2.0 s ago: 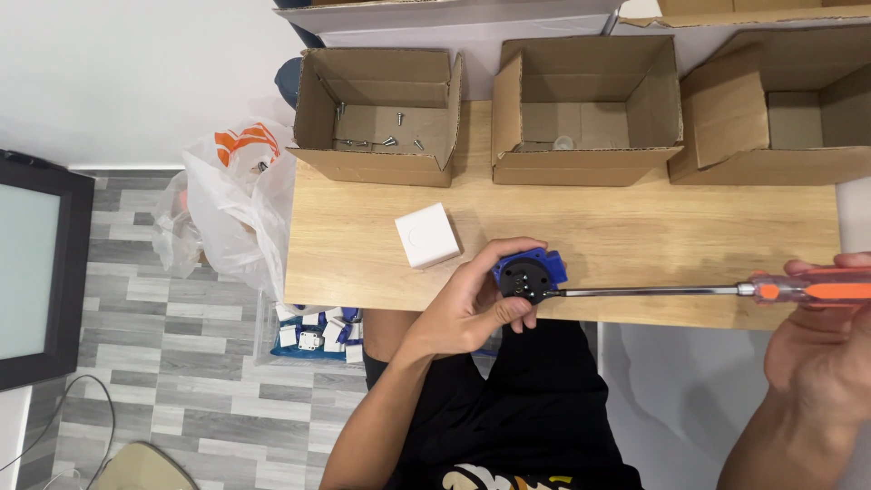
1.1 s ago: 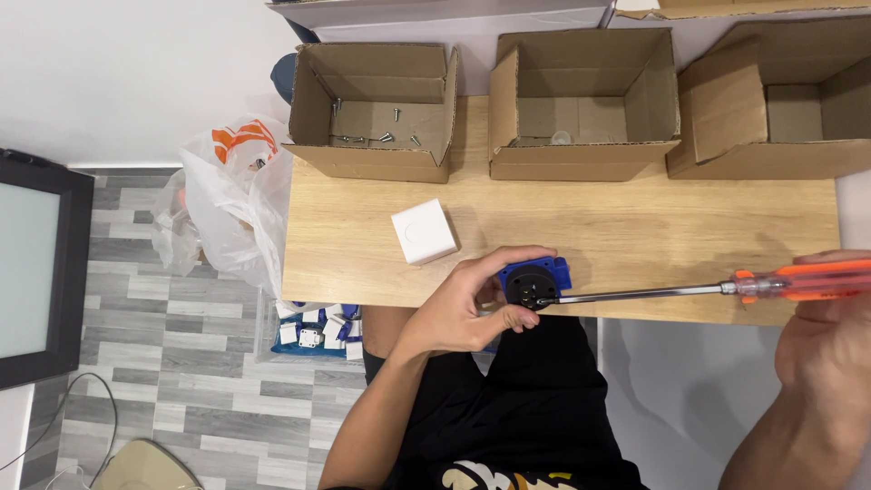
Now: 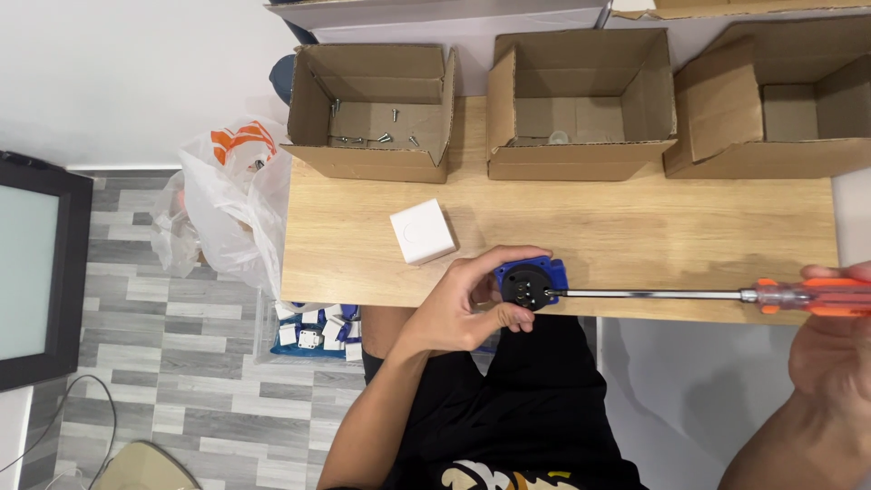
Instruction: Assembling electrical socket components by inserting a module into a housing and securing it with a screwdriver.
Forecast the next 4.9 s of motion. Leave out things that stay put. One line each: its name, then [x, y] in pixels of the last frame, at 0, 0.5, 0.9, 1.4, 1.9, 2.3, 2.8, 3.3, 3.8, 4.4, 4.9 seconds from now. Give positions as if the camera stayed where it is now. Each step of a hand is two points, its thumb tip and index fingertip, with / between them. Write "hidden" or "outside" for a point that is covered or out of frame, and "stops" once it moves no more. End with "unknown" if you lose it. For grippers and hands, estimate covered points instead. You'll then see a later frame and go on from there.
blue and black socket module: [529, 283] [531, 287] [532, 287] [531, 287] [532, 290] [530, 292] [534, 288] [537, 289] [533, 275] [532, 268] [528, 262]
orange-handled screwdriver: [738, 295] [718, 296] [717, 298] [740, 294] [725, 292] [722, 291] [722, 282] [723, 277] [771, 284] [665, 250] [603, 243]
left hand: [535, 314]/[547, 258] [535, 318]/[548, 262] [537, 318]/[549, 262] [535, 318]/[548, 263] [535, 320]/[548, 265] [537, 320]/[549, 265] [542, 316]/[556, 261] [540, 318]/[556, 265] [543, 312]/[544, 253] [544, 309]/[536, 240] [530, 295]/[524, 239]
right hand: outside/[852, 270] [853, 309]/[825, 273] [851, 308]/[822, 278] outside/[848, 277] [859, 309]/[821, 278] [859, 307]/[821, 260] [854, 270]/[862, 248] [856, 284]/outside outside/[868, 269] [730, 272]/[783, 261] [642, 275]/[674, 251]

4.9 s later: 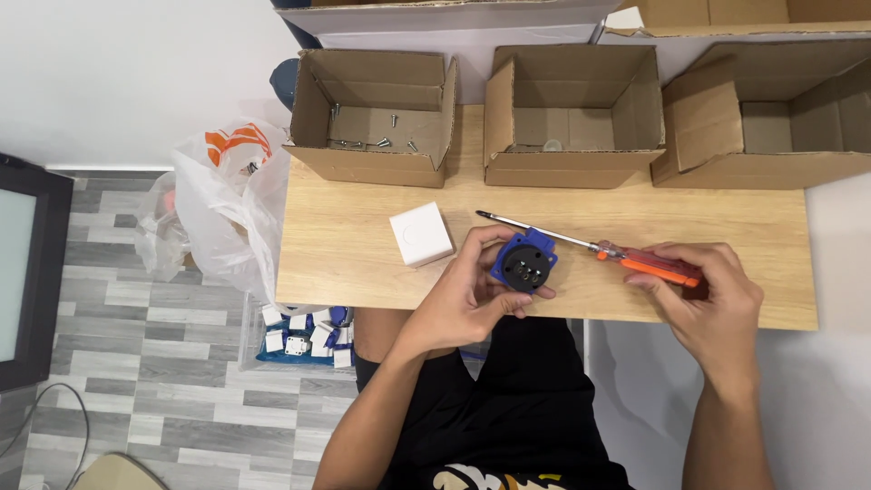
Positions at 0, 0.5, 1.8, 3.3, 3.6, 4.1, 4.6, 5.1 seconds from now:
blue and black socket module: [524, 263] [522, 264] [540, 277] [539, 275] [541, 278] [563, 269] [565, 265] [580, 274]
orange-handled screwdriver: [593, 246] [581, 248] [606, 272] stops
left hand: [526, 295]/[520, 240] [524, 295]/[516, 247] [555, 307]/[532, 249] [528, 239]/[521, 263] [543, 262]/[536, 246] [569, 314]/[555, 226] [565, 312]/[556, 231] [580, 302]/[588, 244]
right hand: [631, 277]/[662, 254] [625, 274]/[648, 257] [567, 304]/[552, 254] [567, 309]/[549, 259] [565, 308]/[550, 257] [580, 296]/[578, 242] [587, 297]/[582, 239] [606, 278]/[578, 233]

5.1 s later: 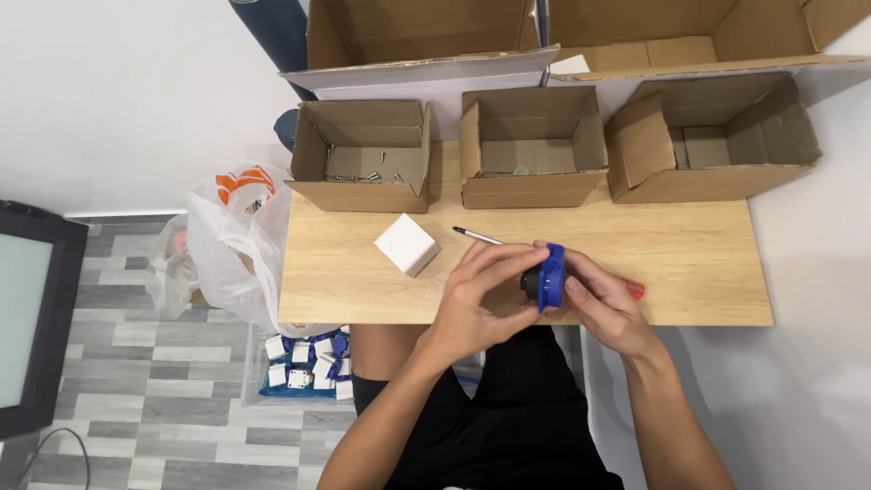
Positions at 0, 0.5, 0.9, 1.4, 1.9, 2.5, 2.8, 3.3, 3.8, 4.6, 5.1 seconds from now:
blue and black socket module: [546, 278] [538, 281] [535, 284] [518, 269] hidden hidden hidden hidden hidden hidden hidden
white plastic socket housing: [407, 245] [407, 245] [407, 245] [407, 245] [407, 245] [441, 269] [478, 274] [487, 264] stops
left hand: [546, 302]/[544, 248] [553, 309]/[535, 244] [550, 319]/[539, 253] [534, 308]/[518, 236] [419, 62]/[393, 7] [449, 299]/[432, 241] [479, 306]/[482, 258] [468, 286]/[468, 231] [469, 294]/[460, 230] [479, 296]/[462, 227] [474, 304]/[461, 223]
right hand: [571, 282]/[545, 244] [548, 308]/[552, 261] [547, 318]/[551, 280] [536, 337]/[557, 268] [529, 343]/[530, 291] [490, 309]/[486, 265] [482, 305]/[488, 230] [488, 307]/[511, 230] [494, 292]/[498, 228] [483, 300]/[498, 238] [497, 295]/[501, 229]

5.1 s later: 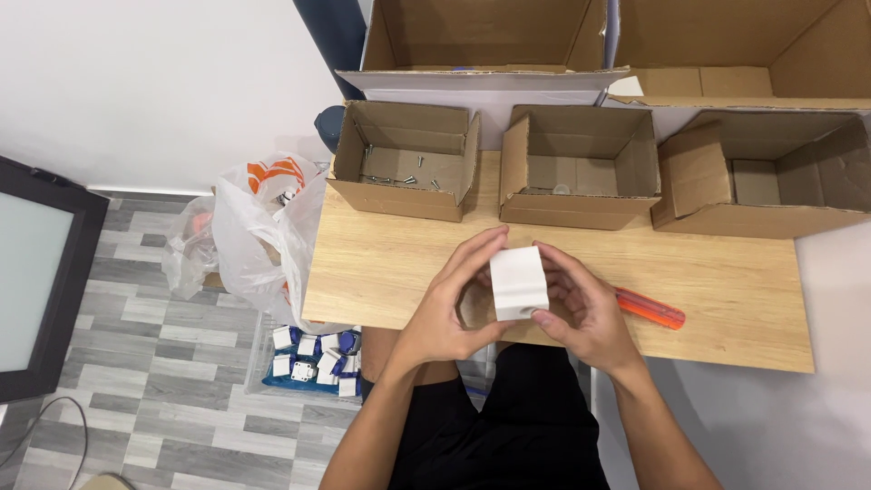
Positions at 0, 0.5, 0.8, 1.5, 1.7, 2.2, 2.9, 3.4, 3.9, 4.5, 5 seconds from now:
white plastic socket housing: [519, 283] [514, 282] [519, 288] [511, 288] [511, 295] [515, 291] [522, 303] [521, 293] [604, 225] [678, 54] [698, 80]
left hand: [512, 326]/[508, 242] [514, 320]/[502, 248] [510, 315]/[512, 263] [519, 328]/[498, 247] [520, 330]/[503, 258] [521, 340]/[503, 247] [515, 319]/[513, 268] [518, 327]/[507, 268] [523, 321]/[519, 275] [519, 321]/[519, 291] [491, 342]/[490, 338]
right hand: [531, 316]/[540, 249] [523, 333]/[542, 245] [539, 311]/[535, 249] [526, 332]/[536, 258] [525, 328]/[529, 261] [529, 330]/[538, 264] [530, 324]/[534, 272] [532, 341]/[541, 258] [584, 263]/[639, 197] [681, 59]/outside [661, 238]/[673, 229]

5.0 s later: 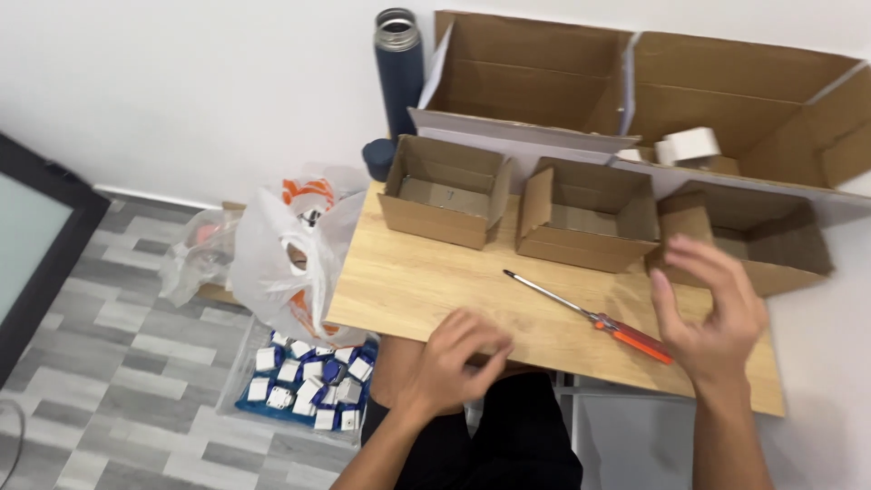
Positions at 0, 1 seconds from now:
left hand: [508, 348]/[508, 343] [368, 416]/[357, 418]
right hand: [660, 266]/[670, 257] [425, 344]/[415, 320]

